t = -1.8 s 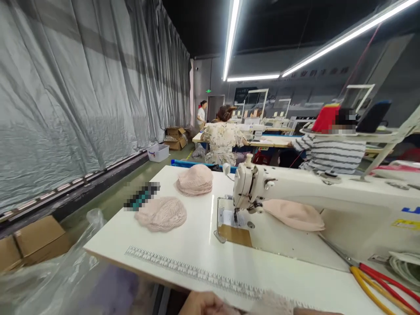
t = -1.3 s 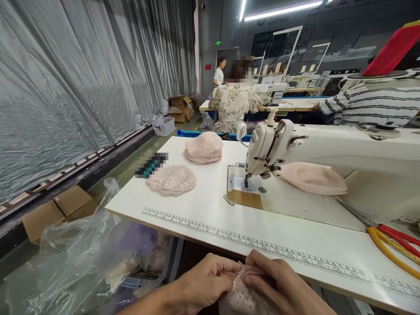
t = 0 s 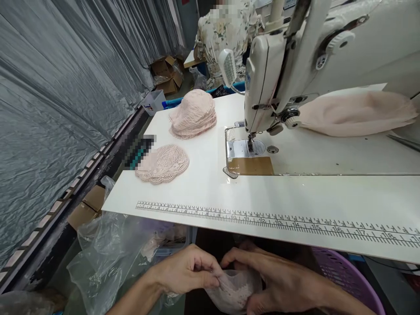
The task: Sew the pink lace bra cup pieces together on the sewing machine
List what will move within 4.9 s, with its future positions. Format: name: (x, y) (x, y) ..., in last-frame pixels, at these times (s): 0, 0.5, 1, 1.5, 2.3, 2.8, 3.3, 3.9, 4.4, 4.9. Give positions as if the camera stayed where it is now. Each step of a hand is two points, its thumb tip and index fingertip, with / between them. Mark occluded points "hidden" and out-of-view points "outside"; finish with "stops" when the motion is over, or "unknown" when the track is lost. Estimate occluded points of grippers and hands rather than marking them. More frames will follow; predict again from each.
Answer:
pink lace bra cup piece with mesh: (234, 290) (239, 292) (234, 287) (242, 298) (238, 300) (237, 292) (236, 299) (243, 304) (243, 300) (248, 302)
left hand: (226, 284)/(229, 287) (232, 295)/(231, 292) (222, 289)/(222, 289) (237, 309)/(236, 299) (223, 309)/(226, 297) (222, 289)/(226, 289) (221, 293)/(230, 292) outside/(230, 307) (225, 311)/(230, 292) (237, 308)/(239, 299)
right hand: outside/(228, 272) (246, 285)/(258, 298) (246, 301)/(253, 307) (241, 298)/(253, 311) (252, 306)/(255, 314) (251, 305)/(258, 314) outside (239, 310)/outside (245, 313)/(263, 314) (252, 309)/outside

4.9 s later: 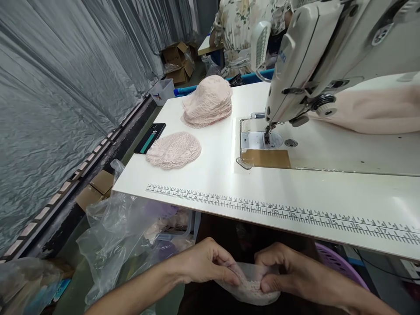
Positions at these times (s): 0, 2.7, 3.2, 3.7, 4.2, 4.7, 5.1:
pink lace bra cup piece with mesh: (249, 285) (185, 173) stops
pink lace bra cup piece with mesh: hidden (316, 235) (303, 283) (317, 277) (324, 291) (310, 283) (308, 288)
left hand: (245, 287)/(245, 280) (322, 267)/(286, 230) (342, 301)/(306, 284) (356, 289)/(318, 285) (383, 304)/(309, 285) (354, 297)/(307, 288) (375, 305)/(304, 292)

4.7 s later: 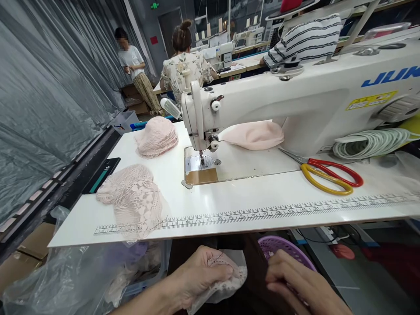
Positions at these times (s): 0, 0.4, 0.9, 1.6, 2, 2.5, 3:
pink lace bra cup piece with mesh: (224, 276) (225, 281) (224, 282) (220, 289) (216, 288) (211, 293) (219, 296)
left hand: (242, 273)/(226, 282) (246, 273)/(221, 286) (238, 283)/(235, 290) (209, 273)/(212, 286) (206, 291)/(214, 285) (203, 282)/(209, 289) (214, 300)/(215, 290)
right hand: (272, 275)/(272, 288) (250, 275)/(244, 282) (277, 295)/(253, 262) (236, 310)/(235, 306) (224, 298)/(231, 302) (224, 313)/(224, 306) (232, 311)/(230, 305)

